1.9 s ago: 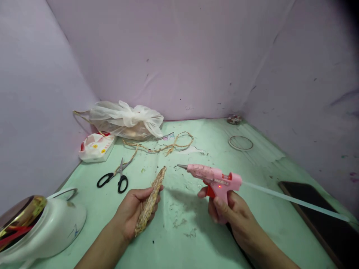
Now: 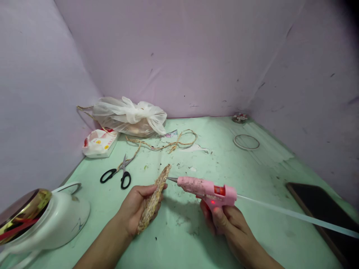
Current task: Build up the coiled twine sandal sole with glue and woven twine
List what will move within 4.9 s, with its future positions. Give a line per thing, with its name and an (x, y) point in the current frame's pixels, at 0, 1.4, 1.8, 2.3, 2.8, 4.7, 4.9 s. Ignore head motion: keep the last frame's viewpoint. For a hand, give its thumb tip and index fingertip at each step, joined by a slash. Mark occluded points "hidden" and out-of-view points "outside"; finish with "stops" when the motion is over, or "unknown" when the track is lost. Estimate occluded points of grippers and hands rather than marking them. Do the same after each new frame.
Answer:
coiled twine sandal sole: (154, 199) (151, 194) (152, 194) (154, 199) (163, 214) (162, 179) (162, 179)
pink hot glue gun: (209, 192) (215, 183) (215, 165) (207, 159) stops
left hand: (159, 188)/(165, 186) (155, 184)/(161, 183) (155, 185)/(161, 183) (156, 186)/(163, 186) (170, 201)/(182, 210) unknown
right hand: (213, 206)/(212, 229) (219, 194)/(203, 201) (210, 171)/(211, 181) (204, 163)/(207, 155) (180, 185)/(173, 180) (141, 117)/(139, 113) (146, 115)/(145, 110)

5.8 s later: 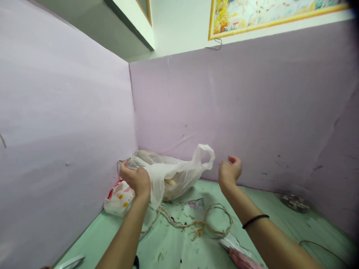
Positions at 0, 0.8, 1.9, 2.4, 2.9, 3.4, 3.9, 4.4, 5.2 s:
white plastic bag of husks: (165, 176) (170, 178) (172, 188) (167, 187) stops
flat dried husk strip: hidden hidden (175, 176) (183, 168) (192, 258) outside outside outside outside
left hand: (148, 162)/(146, 157) (166, 161)/(163, 160) (171, 178)/(170, 175) (175, 169)/(179, 169) (198, 242)/(201, 249) outside outside outside outside
right hand: (209, 155)/(209, 151) (200, 186)/(189, 171) (189, 185)/(185, 183) (206, 180)/(202, 182) (206, 238)/(194, 228) outside outside outside outside

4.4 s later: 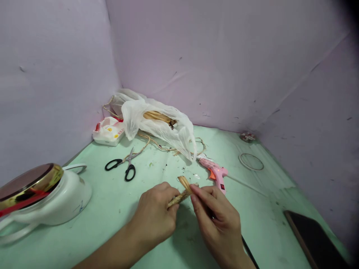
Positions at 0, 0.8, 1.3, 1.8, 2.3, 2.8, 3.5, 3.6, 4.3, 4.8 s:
coiled twine sandal sole: (176, 200) (185, 194) (183, 192) (179, 192) (179, 202) (188, 207) (192, 208) (192, 209) (192, 208) (199, 199)
flat dried husk strip: (187, 187) (189, 191) (184, 188) (182, 184) (182, 186) (182, 189) (181, 194) (182, 195) (180, 197) (194, 183)
left hand: (173, 203)/(178, 208) (177, 205)/(187, 187) (176, 200)/(184, 198) (177, 198)/(184, 201) (184, 198)/(189, 184) (191, 203)/(196, 196) (182, 197)/(178, 207) (182, 197)/(181, 203) (179, 198)/(181, 208) (180, 193)/(180, 189)
right hand: (196, 199)/(189, 186) (196, 201)/(187, 190) (193, 199)/(183, 194) (189, 200)/(181, 192) (187, 188)/(200, 177) (194, 195)/(187, 181) (192, 195)/(190, 186) (191, 195)/(190, 186) (189, 197)/(189, 188) (201, 186)/(197, 176)

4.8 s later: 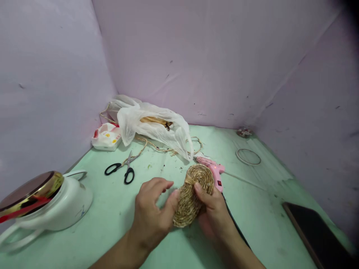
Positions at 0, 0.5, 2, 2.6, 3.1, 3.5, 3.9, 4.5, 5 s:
coiled twine sandal sole: (192, 196) (184, 192) hidden (178, 176) (195, 200) (192, 199) (178, 191) (185, 204) (181, 211)
flat dried husk strip: (192, 182) (190, 185) (127, 154) (120, 156) stops
left hand: (175, 192)/(175, 188) (181, 198)/(180, 208) unknown
right hand: (195, 183)/(192, 174) (193, 183)/(190, 177) (131, 157)/(128, 160) (192, 165)/(194, 157) (201, 206)/(193, 193) (199, 215)/(188, 191) (200, 211)/(194, 188) (197, 199)/(189, 194) (193, 205)/(188, 190)

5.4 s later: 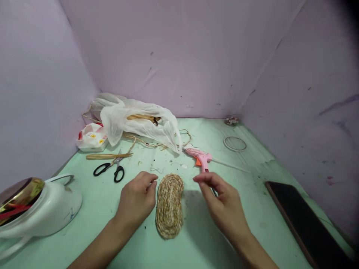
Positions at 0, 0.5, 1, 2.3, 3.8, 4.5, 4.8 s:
pink hot glue gun: (201, 157) (201, 157) (201, 157) (202, 160) (211, 145) stops
white plastic bag of husks: (137, 121) (137, 121) (137, 121) (137, 121) (133, 118) (129, 115) (127, 115)
left hand: (155, 181)/(159, 178) (160, 214)/(161, 213) (154, 199)/(164, 190) (131, 163)/(119, 181) (132, 169)/(134, 177) unknown
right hand: (201, 183)/(196, 178) (172, 223)/(162, 203) (175, 216)/(163, 195) (206, 171)/(206, 174) (168, 132)/(170, 130) (143, 118)/(144, 113) (147, 117)/(150, 116)

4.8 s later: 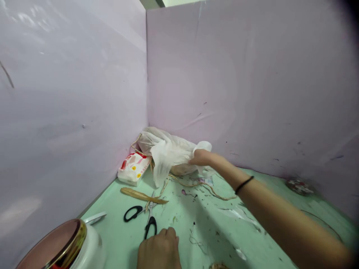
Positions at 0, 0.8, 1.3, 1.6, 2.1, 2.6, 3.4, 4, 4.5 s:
white plastic bag of husks: (171, 153) (178, 158) stops
long braided twine: (194, 185) (186, 189) (193, 169) (204, 177) (193, 182) stops
short braided twine: (134, 146) (134, 146) (134, 146) (134, 146) (135, 146) (181, 187) outside outside outside
right hand: (189, 158)/(192, 156) (172, 183)/(172, 178) (199, 144)/(193, 141) (174, 161)/(174, 157) (135, 158)/(137, 154) (166, 154)/(160, 155) outside outside outside

